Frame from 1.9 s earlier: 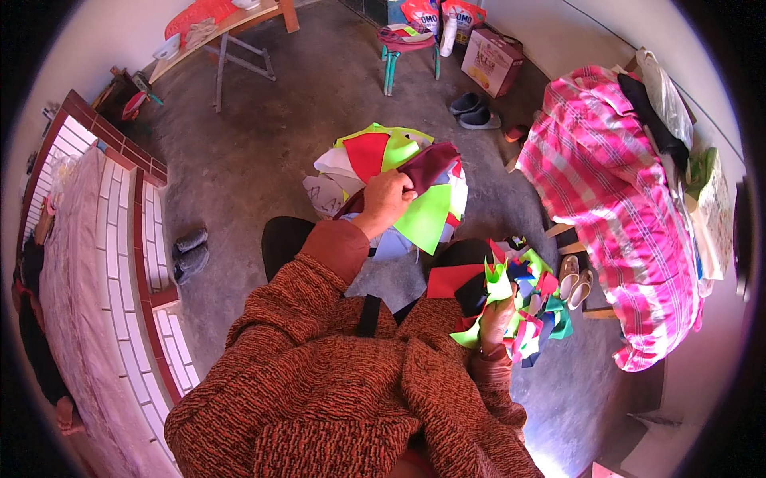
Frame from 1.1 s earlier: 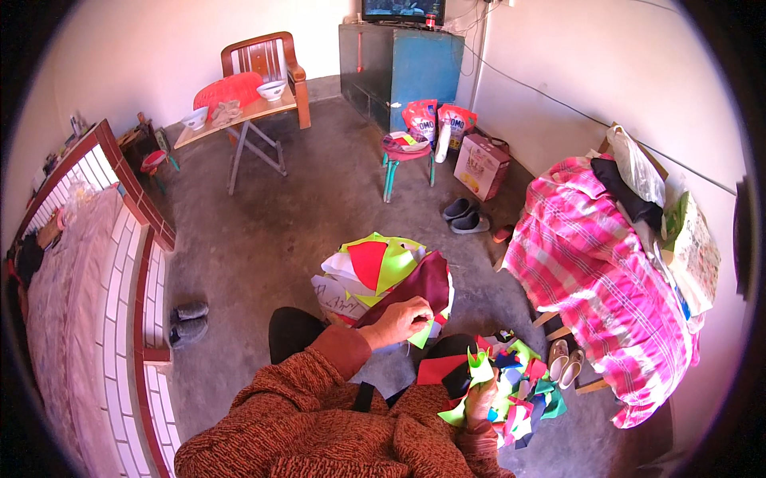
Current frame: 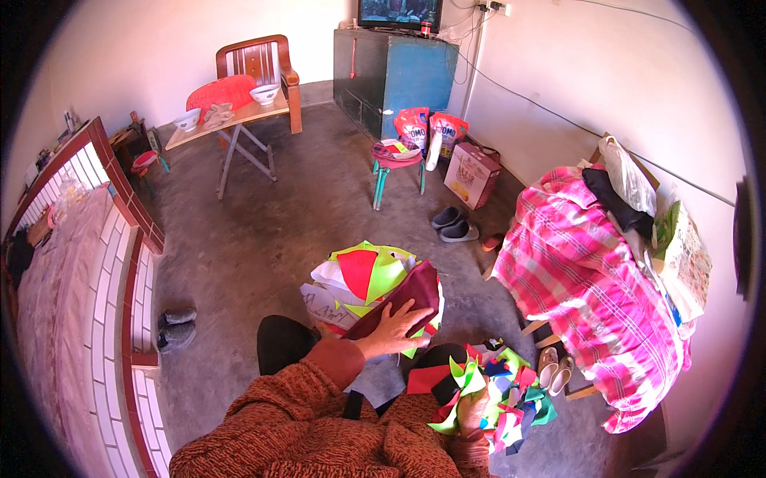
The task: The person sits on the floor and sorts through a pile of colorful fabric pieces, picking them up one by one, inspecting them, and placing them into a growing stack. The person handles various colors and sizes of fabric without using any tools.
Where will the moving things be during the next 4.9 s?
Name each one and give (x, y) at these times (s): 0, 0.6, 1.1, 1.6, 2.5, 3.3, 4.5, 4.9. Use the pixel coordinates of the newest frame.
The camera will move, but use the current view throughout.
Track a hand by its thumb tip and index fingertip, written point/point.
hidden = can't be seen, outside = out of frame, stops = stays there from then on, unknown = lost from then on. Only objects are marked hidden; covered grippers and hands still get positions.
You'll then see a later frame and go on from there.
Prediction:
neon green fabric piece: (468, 378) (470, 377) (469, 377) (469, 376) (468, 375) (443, 356) (381, 266) (382, 266)
left hand: (426, 344)/(431, 316) (414, 318)/(409, 289) (372, 288)/(362, 263) (363, 292)/(351, 267) (448, 389)/(453, 370) (424, 349)/(428, 345) (365, 271)/(367, 259) (366, 274)/(365, 260)
right hand: (467, 379)/(473, 373) (469, 381)/(473, 373) (469, 380)/(475, 373) (469, 378)/(475, 371) (471, 382)/(476, 369) (453, 392)/(464, 383) stops

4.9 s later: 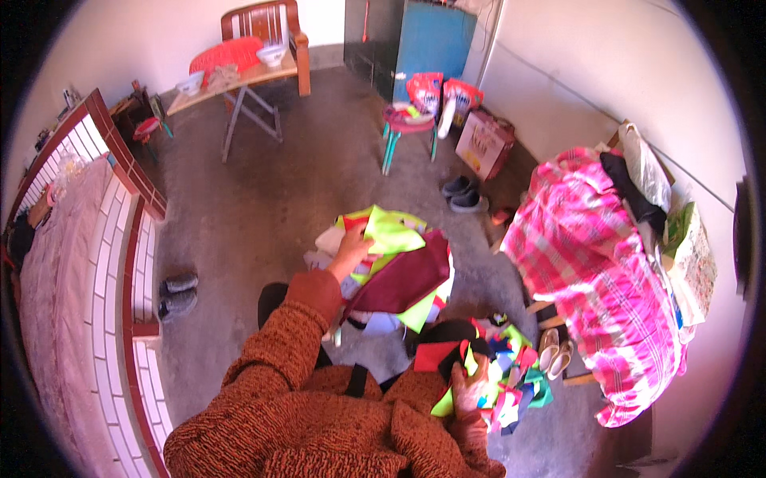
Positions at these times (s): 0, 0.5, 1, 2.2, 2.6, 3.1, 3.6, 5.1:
left hand: (373, 241)/(372, 226) (405, 259)/(401, 235) (409, 264)/(404, 237) (452, 354)/(456, 345) (456, 358)/(459, 349) (457, 375)/(461, 368) (454, 379)/(458, 372) (442, 392)/(440, 379)

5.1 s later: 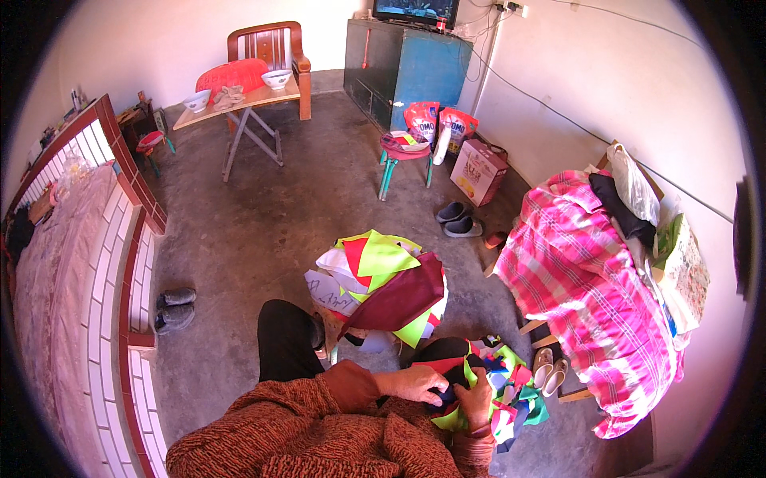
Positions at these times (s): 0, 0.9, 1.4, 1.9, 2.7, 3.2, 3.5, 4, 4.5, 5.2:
long navy fabric strip: (445, 394) (443, 391) (449, 392) (447, 390) (443, 378) (438, 368) (434, 365) (432, 360) (414, 343) (400, 287)
left hand: (437, 406)/(436, 393) (432, 402)/(437, 390) (433, 409)/(439, 398) (431, 405)/(435, 394) (432, 380)/(442, 368) (431, 358)/(438, 348) (432, 355)/(436, 346) (423, 346)/(426, 338) (392, 313)/(395, 305) (374, 255)/(381, 240)
right hand: (457, 386)/(471, 368) (455, 388)/(459, 373) (465, 386)/(464, 375) (476, 381)/(477, 375) (475, 381)/(479, 371) (465, 378)/(466, 373) (454, 379)/(462, 372) stops

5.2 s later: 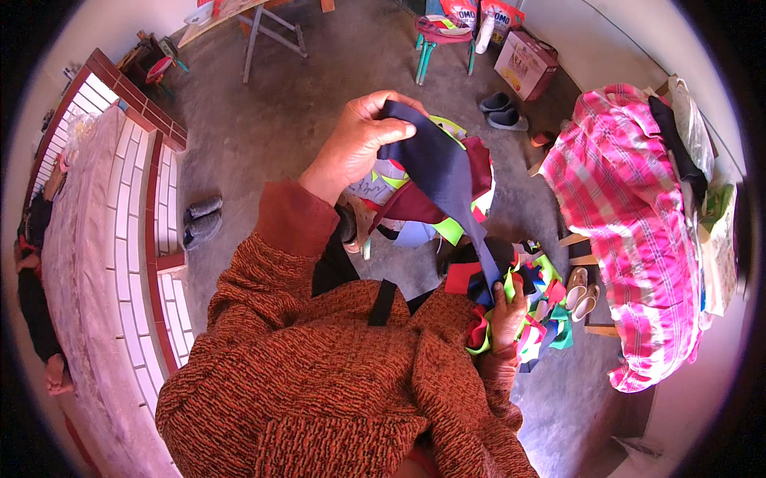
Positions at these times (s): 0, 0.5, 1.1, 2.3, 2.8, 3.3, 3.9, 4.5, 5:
long navy fabric strip: (440, 173) (423, 199) (419, 201) (409, 193) (419, 203) (412, 202) (412, 198) stops
left hand: (410, 131)/(419, 113) (371, 132)/(371, 117) (352, 136)/(361, 120) (456, 229)/(465, 215) (478, 252)/(479, 246) (485, 282)/(484, 261) (478, 276)/(489, 262) (479, 242)/(482, 229) (471, 236)/(472, 222)
right hand: (497, 286)/(506, 280) (502, 283)/(506, 273) (493, 283)/(502, 276) (491, 284)/(515, 272) (489, 286)/(512, 272) (489, 290)/(510, 272) (504, 289)/(517, 275) (479, 280)/(501, 267) (492, 280)/(503, 274)

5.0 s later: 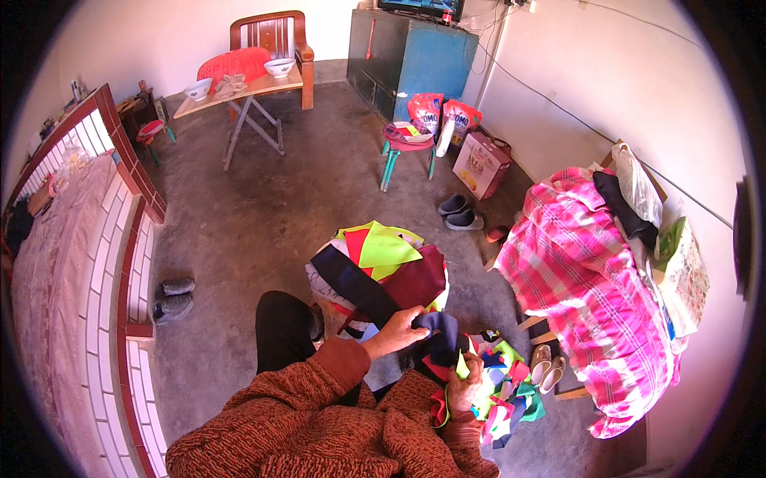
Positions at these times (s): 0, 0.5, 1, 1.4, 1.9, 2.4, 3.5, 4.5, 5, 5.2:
long navy fabric strip: (373, 299) (362, 289) (371, 295) (372, 295) (375, 296) (372, 292) (379, 300) (352, 281) (372, 310) (372, 310)
left hand: (429, 332)/(429, 320) (407, 326)/(410, 314) (376, 314)/(371, 292) (374, 318)/(372, 304) (370, 315)/(369, 309) (386, 322)/(380, 309) (367, 254)/(364, 247) (300, 212)/(293, 208) (359, 317)/(364, 301) (358, 313)/(361, 302)

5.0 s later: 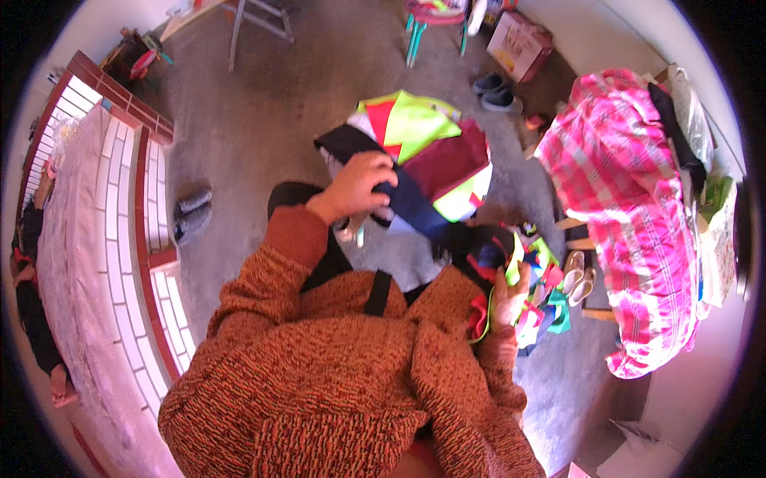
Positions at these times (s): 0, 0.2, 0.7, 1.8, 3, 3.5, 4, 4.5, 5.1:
long navy fabric strip: (401, 194) (401, 194) (405, 198) (400, 189) (387, 173) (403, 190) (405, 194) (407, 191) (396, 187)
left hand: (386, 203)/(391, 184) (384, 198)/(387, 185) (425, 178)/(422, 171) (335, 141)/(333, 134) (431, 220)/(433, 182) (446, 257)/(463, 232) (459, 241)/(475, 235) (450, 217)/(456, 212) (477, 267)/(500, 251)
right hand: (503, 271)/(513, 262) (498, 271)/(508, 261) (495, 272)/(507, 262) (498, 271)/(508, 262) (500, 265)/(516, 260) (506, 262)/(512, 254) (517, 264)/(513, 255) (508, 263)/(511, 255) (496, 265)/(502, 261)

